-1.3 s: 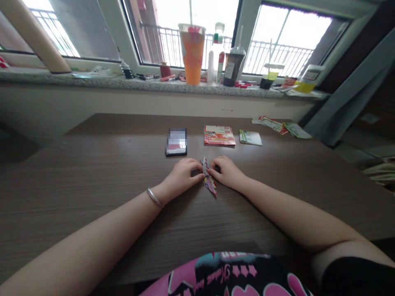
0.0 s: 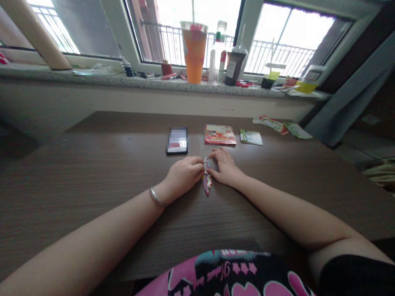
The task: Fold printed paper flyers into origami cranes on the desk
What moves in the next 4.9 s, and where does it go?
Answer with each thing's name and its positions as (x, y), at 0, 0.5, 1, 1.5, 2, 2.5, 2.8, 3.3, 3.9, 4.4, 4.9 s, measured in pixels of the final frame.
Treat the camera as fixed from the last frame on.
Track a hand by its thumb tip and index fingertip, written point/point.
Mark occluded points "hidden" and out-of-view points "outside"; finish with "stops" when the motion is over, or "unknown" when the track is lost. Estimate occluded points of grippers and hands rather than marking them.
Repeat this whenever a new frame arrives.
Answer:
right hand: (208, 171)/(209, 158) (209, 169)/(209, 162) (209, 170)/(210, 162) (207, 175)/(206, 167) (207, 175)/(208, 172) (209, 173)/(208, 174) (208, 174)/(209, 176) (212, 175)/(212, 176) (212, 174)/(210, 175) (212, 176)/(211, 176) (212, 171)/(207, 173)

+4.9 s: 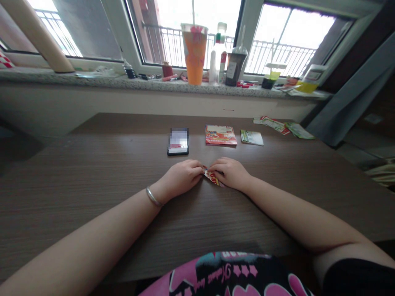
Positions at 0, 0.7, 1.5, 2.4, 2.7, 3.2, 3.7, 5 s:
folded printed paper flyer: (212, 177) (209, 178) (207, 178) (208, 175) (208, 178) (207, 175) (206, 171) (205, 168)

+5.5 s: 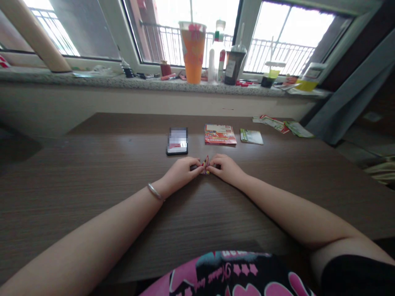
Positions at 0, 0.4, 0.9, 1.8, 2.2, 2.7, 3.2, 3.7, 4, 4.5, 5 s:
right hand: (207, 168)/(209, 171) (206, 167)/(211, 171) (206, 168)/(209, 163) (207, 167)/(207, 162) (208, 165)/(211, 164) (209, 168)/(211, 166) (209, 168)/(210, 160) (207, 179)/(209, 174) (210, 177)/(210, 173) (212, 172)/(211, 173) (212, 171)/(212, 173)

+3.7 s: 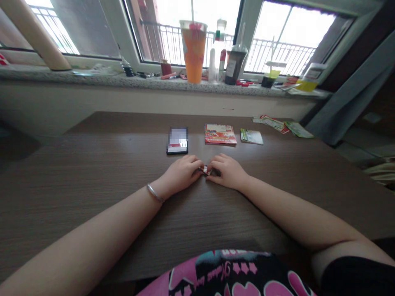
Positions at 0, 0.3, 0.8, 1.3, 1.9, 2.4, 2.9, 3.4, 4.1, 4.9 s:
left hand: (201, 172)/(202, 170) (200, 172)/(200, 170) (202, 173)/(199, 172) (203, 173)/(201, 171) (202, 174)/(201, 171) (204, 173)/(204, 171) (203, 173)/(201, 175) (203, 173)/(201, 175) (205, 180)/(208, 175) (202, 173)/(204, 173)
right hand: (207, 179)/(209, 173) (210, 176)/(210, 173) (212, 171)/(211, 173) (212, 170)/(212, 172) (210, 172)/(210, 169) (210, 173)/(210, 171) (211, 176)/(211, 174) (212, 174)/(211, 177) (213, 170)/(213, 172) (210, 172)/(213, 174)

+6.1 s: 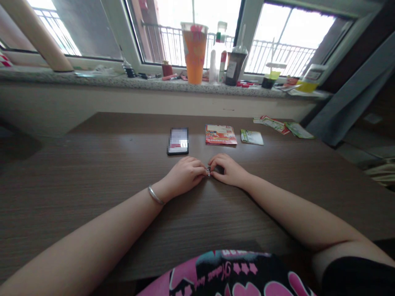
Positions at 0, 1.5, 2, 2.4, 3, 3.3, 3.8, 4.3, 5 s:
folded printed paper flyer: (208, 171) (206, 170) (203, 164) (205, 164) (207, 165) (207, 168) (206, 171) (206, 168) (205, 171)
left hand: (204, 176)/(206, 177) (205, 172)/(205, 168) (206, 171)/(206, 169) (204, 170)/(205, 172) (205, 170)/(206, 171) (206, 169)/(208, 169) (205, 167)/(207, 169) (204, 168)/(204, 166) (204, 168)/(205, 173)

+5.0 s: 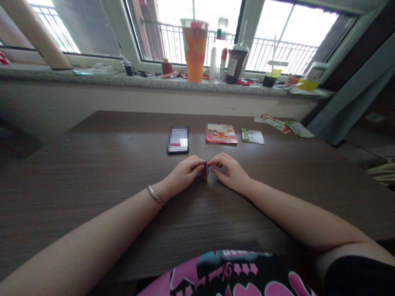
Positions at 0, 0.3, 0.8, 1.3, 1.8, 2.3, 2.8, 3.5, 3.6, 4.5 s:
left hand: (205, 167)/(205, 173) (205, 171)/(206, 174) (204, 172)/(208, 161) (205, 172)/(207, 161) (207, 173)/(209, 162) (210, 176)/(212, 164) (211, 177)/(209, 178) (213, 175)/(208, 178) (212, 174)/(207, 177) (212, 176)/(205, 179)
right hand: (213, 169)/(208, 168) (212, 169)/(209, 167) (212, 170)/(210, 168) (213, 170)/(209, 168) (211, 171)/(211, 170) (213, 170)/(214, 169) (216, 174)/(214, 173) stops

